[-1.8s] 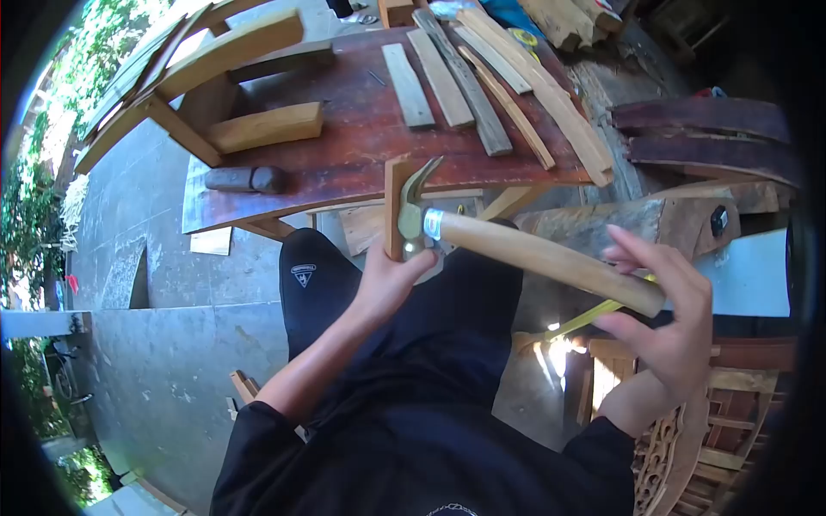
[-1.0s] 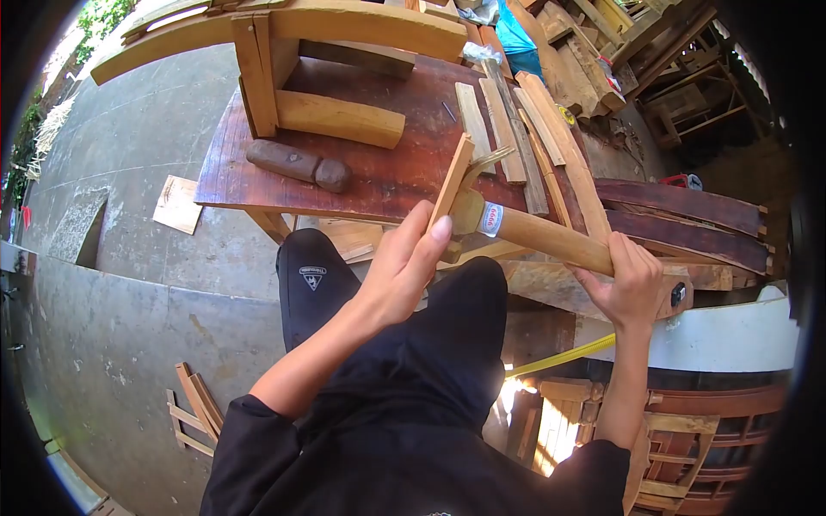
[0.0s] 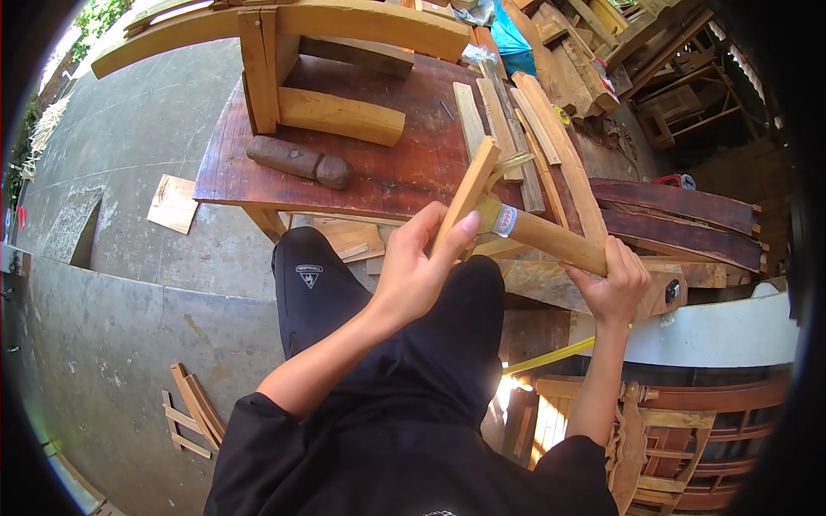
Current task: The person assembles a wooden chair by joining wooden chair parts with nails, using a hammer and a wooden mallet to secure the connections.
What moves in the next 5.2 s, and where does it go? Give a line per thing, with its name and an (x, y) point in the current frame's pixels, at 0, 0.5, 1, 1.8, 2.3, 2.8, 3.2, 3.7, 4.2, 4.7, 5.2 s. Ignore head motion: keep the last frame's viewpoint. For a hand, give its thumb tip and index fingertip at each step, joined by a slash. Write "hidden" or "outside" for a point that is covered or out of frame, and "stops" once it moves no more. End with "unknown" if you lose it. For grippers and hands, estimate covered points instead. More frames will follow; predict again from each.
claw hammer with wooden handle: (532, 231) (576, 260) (551, 260) (568, 299) (551, 318) (474, 389) (486, 395) (492, 392) (505, 375) (508, 378) (498, 374)
short flat wooden slat: (465, 200) (469, 209) (452, 206) (441, 251) (430, 271) (407, 346) (424, 358) (418, 351) (423, 321) (429, 316) (418, 279)
left hand: (471, 217)/(462, 242) (484, 227)/(480, 258) (455, 227)/(449, 257) (452, 278)/(434, 267) (435, 295)/(417, 286) (432, 339)/(412, 348) (446, 356)/(435, 358) (445, 352)/(430, 359) (463, 335)/(452, 329) (467, 333)/(461, 324) (463, 299)/(461, 284)
right hand: (562, 258)/(602, 250) (525, 248)/(524, 208) (508, 262)/(513, 210) (548, 241)/(521, 253) (521, 264)/(515, 288) (449, 336)/(446, 363) (461, 350)/(460, 376) (464, 357)/(464, 381) (487, 332)/(480, 358) (491, 330)/(481, 354) (511, 311)/(491, 329)

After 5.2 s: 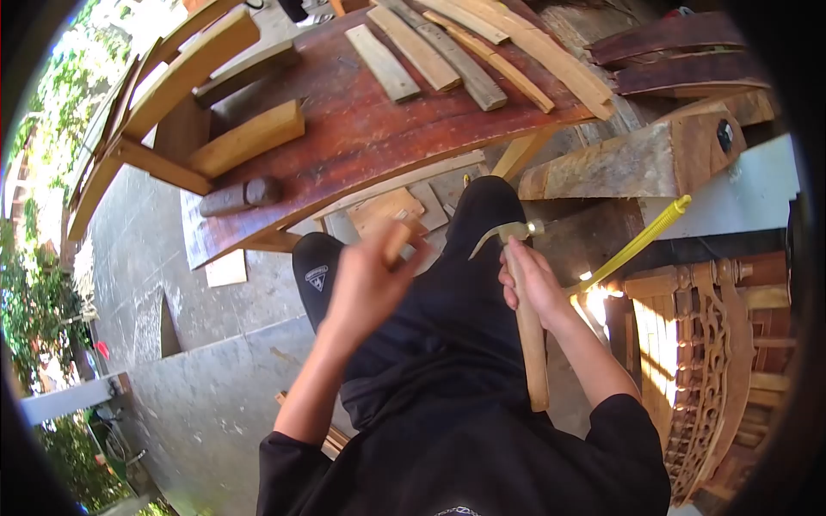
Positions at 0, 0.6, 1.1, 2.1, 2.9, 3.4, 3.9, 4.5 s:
claw hammer with wooden handle: (527, 316) (533, 314) (528, 117) (380, 43) stops
short flat wooden slat: (398, 241) (303, 129) (306, 212) (318, 250) (343, 208) (274, 72) stops
left hand: (424, 251)/(416, 235) (337, 122)/(324, 106) (334, 196)/(331, 186) (339, 234)/(342, 219) (286, 150)/(325, 135) (304, 187)/(299, 162) (186, 170)/(145, 194) (185, 185)/(142, 193)
right hand: (514, 234)/(503, 263) (515, 247)/(507, 267) (543, 88)/(473, 69) (372, 55)/(381, 55) (363, 258)/(373, 228) (371, 152)/(380, 103) (315, 161)/(297, 121) (172, 111)/(164, 70)

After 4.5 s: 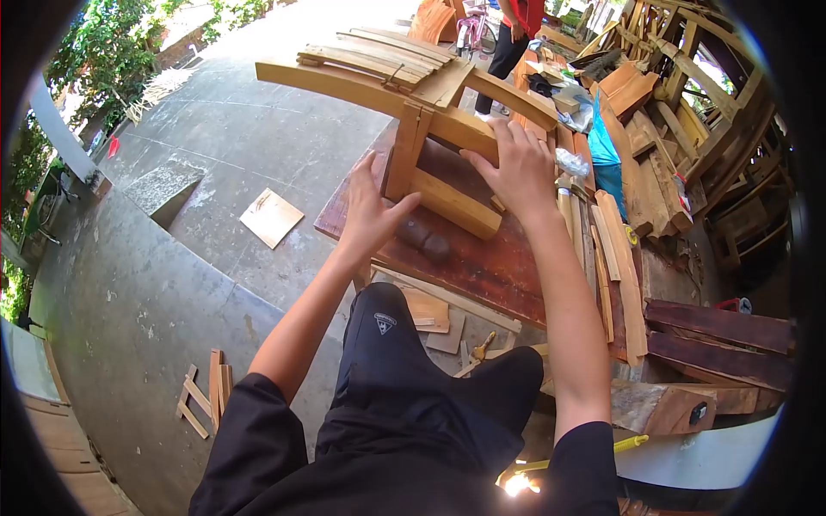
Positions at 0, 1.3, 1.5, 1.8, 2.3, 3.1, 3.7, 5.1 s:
wooden chair frame: (426, 123) (480, 120) (496, 117) (497, 100) (476, 113) (511, 148) (518, 149) (516, 162)
left hand: (414, 194)/(371, 150) (447, 149)/(440, 117) (454, 142)/(459, 107) (459, 134)/(457, 98) (463, 120)/(454, 74) (531, 121)/(518, 95) (513, 120)/(504, 90) (493, 109)/(496, 86)
right hand: (470, 152)/(494, 124) (511, 159)/(542, 139) (527, 164)/(558, 148) (539, 151)/(573, 135) (540, 119)/(569, 106) (573, 170)/(588, 146) (594, 188)/(607, 171) (553, 261)/(567, 250)

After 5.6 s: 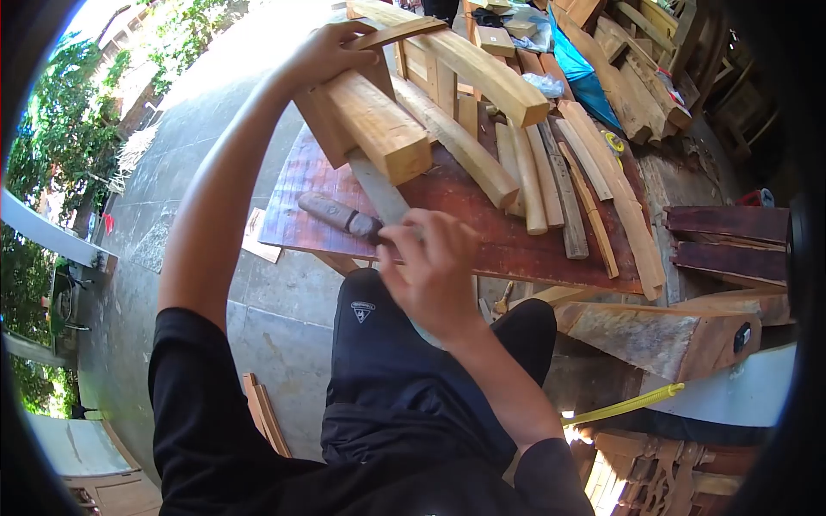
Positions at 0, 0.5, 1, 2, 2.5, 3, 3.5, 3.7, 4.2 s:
short flat wooden slat: (467, 116) (467, 116) (467, 116) (467, 116) (467, 116) (467, 116) (467, 116) (472, 124) (474, 136)
wooden chair frame: (400, 90) (409, 91) (414, 91) (368, 114) (355, 124) (355, 115) stops
dark wooden mallet: (342, 218) (333, 214) (350, 260) (517, 312) (476, 323) (525, 319) (565, 250) (556, 246) (555, 251)
left hand: (374, 60)/(371, 35) (377, 64)/(372, 37) (372, 63)/(366, 36) (318, 74)/(338, 51) (293, 84)/(319, 54) (207, 127)/(209, 92) (492, 196)/(490, 167) (485, 157)/(483, 116) (484, 168)/(469, 136)
right hand: (386, 256)/(393, 224) (355, 242)/(364, 206) (344, 276)/(363, 246) (520, 276)/(520, 278) (470, 297)/(472, 295) (519, 294)/(527, 283) (550, 237)/(571, 231) (551, 239)/(569, 234) (548, 249)/(568, 236)

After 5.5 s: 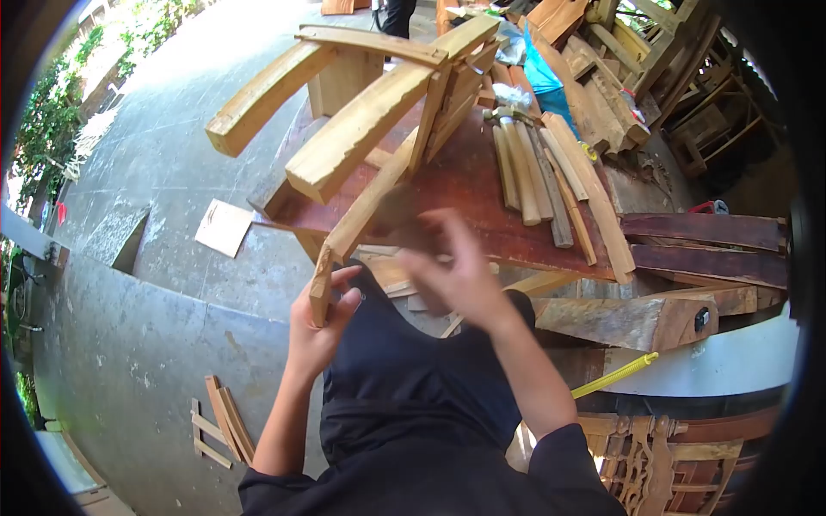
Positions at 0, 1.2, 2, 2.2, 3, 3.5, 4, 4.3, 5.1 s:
short flat wooden slat: (320, 286) (542, 285) (565, 280) (561, 284) (549, 284) (588, 275) (608, 292) (546, 269) (367, 152)
dark wooden mallet: (413, 232) (335, 285) (377, 121) (387, 116) (376, 122) (456, 209) (495, 197) (481, 184) (481, 184)
left hand: (357, 290)/(351, 282) (357, 299)/(337, 274) (401, 139)/(384, 132) (417, 124)/(398, 112) (397, 143)/(384, 116) (466, 224)/(495, 183) (497, 215)/(523, 189) (501, 299)/(516, 249) (337, 199)/(332, 161)
right hand: (404, 257)/(417, 222) (589, 280)/(576, 263) (606, 281)/(595, 269) (600, 285)/(589, 273) (580, 285)/(571, 275) (617, 290)/(609, 276) (629, 307)/(622, 294) (572, 258)/(567, 248) (479, 292)/(483, 233)

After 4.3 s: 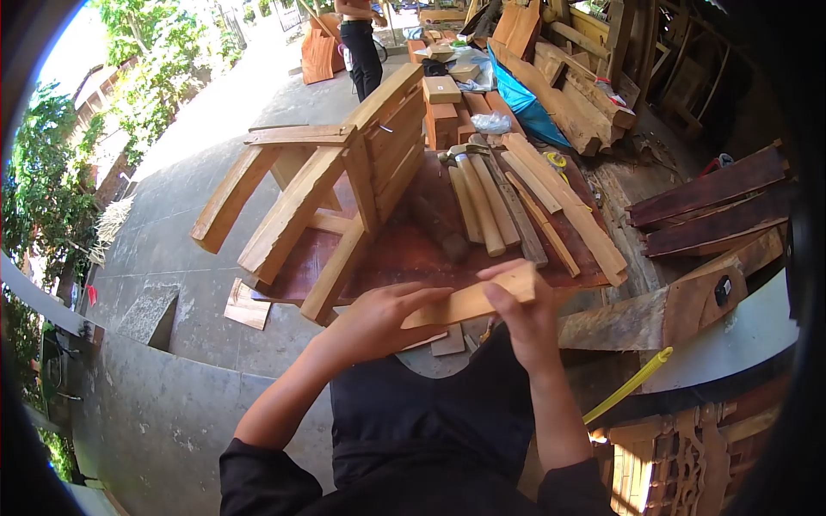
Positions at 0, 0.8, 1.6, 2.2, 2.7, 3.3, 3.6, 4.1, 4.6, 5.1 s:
short flat wooden slat: (467, 302) (315, 230) (338, 197) (343, 196) stops
left hand: (440, 336)/(449, 288) (299, 273)/(290, 242) (341, 215)/(342, 197) (345, 212)/(345, 203) (365, 217)/(344, 192) (362, 244)/(338, 211) (359, 245)/(346, 219) (337, 233)/(341, 210) (343, 229)/(347, 213) (362, 226)/(349, 222)
right hand: (486, 286)/(489, 275) (400, 335)/(414, 280) (413, 348)/(421, 301) (406, 337)/(413, 300) (413, 338)/(417, 302) (472, 283)/(479, 259) (451, 296)/(454, 275) (434, 309)/(437, 288) stops

